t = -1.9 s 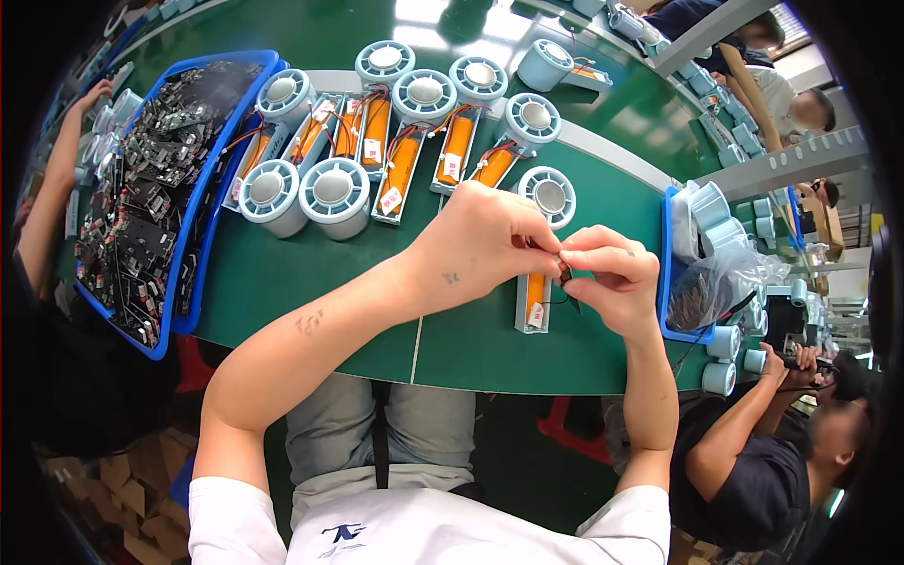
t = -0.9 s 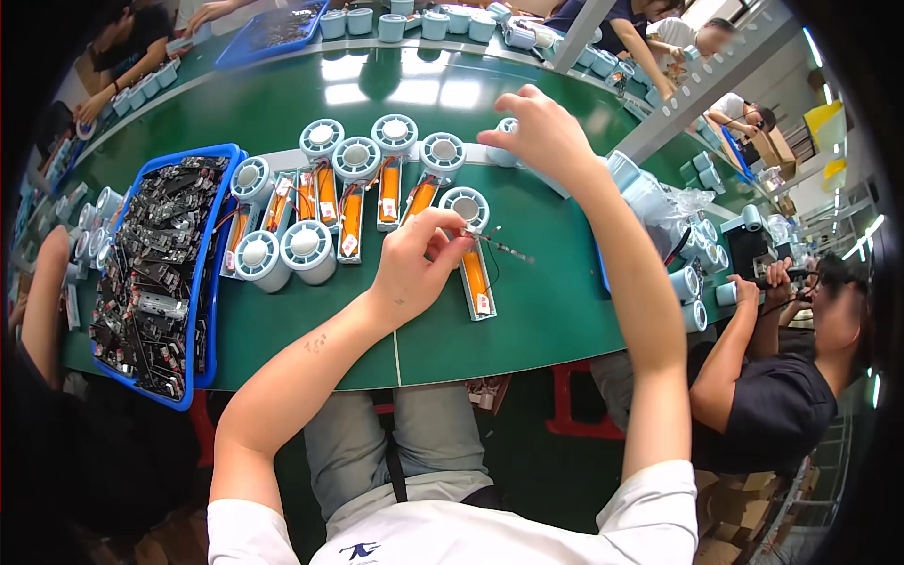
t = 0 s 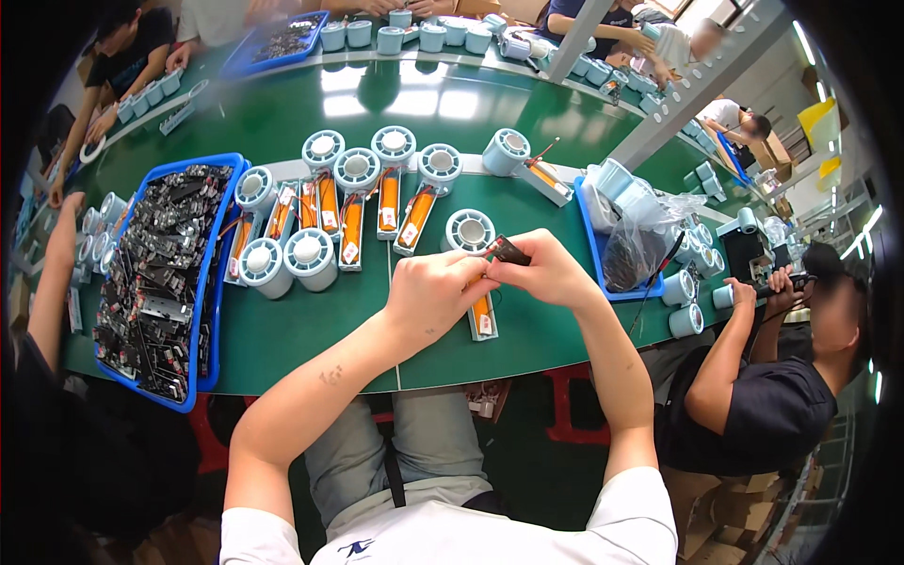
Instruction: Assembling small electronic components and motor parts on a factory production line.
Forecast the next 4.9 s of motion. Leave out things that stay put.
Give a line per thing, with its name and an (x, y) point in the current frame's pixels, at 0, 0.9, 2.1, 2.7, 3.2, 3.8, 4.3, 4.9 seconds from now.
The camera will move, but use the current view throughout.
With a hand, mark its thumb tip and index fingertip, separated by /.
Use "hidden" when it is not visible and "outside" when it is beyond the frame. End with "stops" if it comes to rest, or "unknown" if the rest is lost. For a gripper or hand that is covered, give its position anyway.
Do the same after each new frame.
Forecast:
small black circuit board: (510, 253) (514, 287) (508, 298) (508, 283) (506, 273) (499, 286) stops
left hand: (492, 281)/(481, 270) (499, 289)/(487, 289) (490, 300)/(482, 288) (488, 300)/(478, 275) (478, 280)/(478, 260) (464, 271)/(470, 256) (459, 276)/(466, 265) (465, 284)/(460, 276)
right hand: (489, 265)/(494, 277) (508, 301)/(509, 275) (504, 311)/(502, 287) (502, 298)/(500, 275) (501, 288)/(496, 268) (493, 295)/(494, 277) stops

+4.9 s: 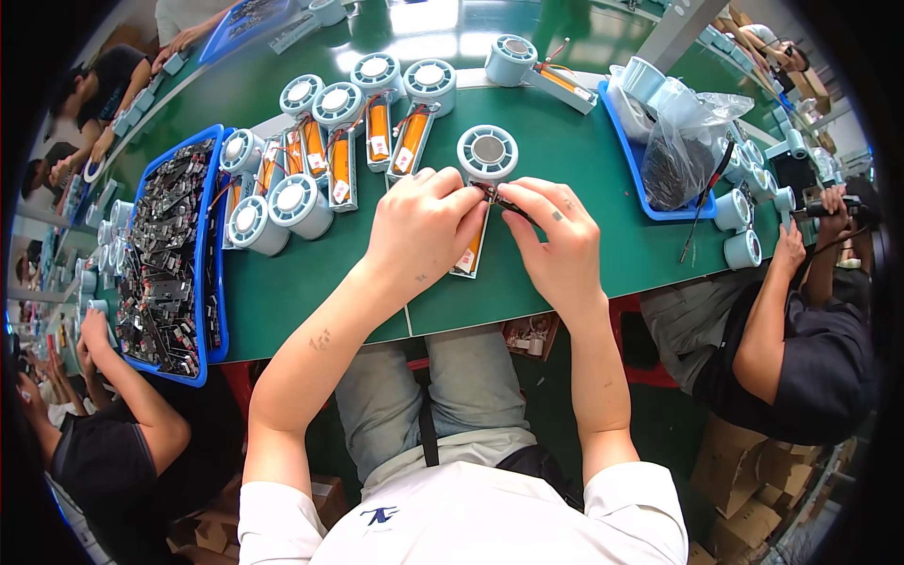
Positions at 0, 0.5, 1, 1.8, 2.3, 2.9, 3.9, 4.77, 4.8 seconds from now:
light blue handheld fan with orange battery: (479, 195) (478, 197) (483, 195) (494, 194) (513, 189) (530, 158) (518, 23) (442, 14) (442, 14)
small black circuit board: (514, 209) (497, 191) (499, 192) (506, 192) (517, 200) hidden hidden hidden hidden
left hand: (479, 209)/(472, 200) (487, 195)/(478, 181) (489, 200)/(489, 190) (486, 191)/(476, 184) (486, 196)/(487, 191) (501, 190)/(501, 183) (531, 222)/(519, 211) (544, 213)/(512, 214) (537, 217)/(507, 218)
right hand: (511, 213)/(508, 193) (517, 208)/(507, 193) (521, 209)/(512, 198) (509, 200)/(510, 177) (509, 204)/(511, 186) (525, 183)/(534, 171) (478, 59)/(477, 36) (365, 60)/(363, 43) (344, 77)/(337, 60)

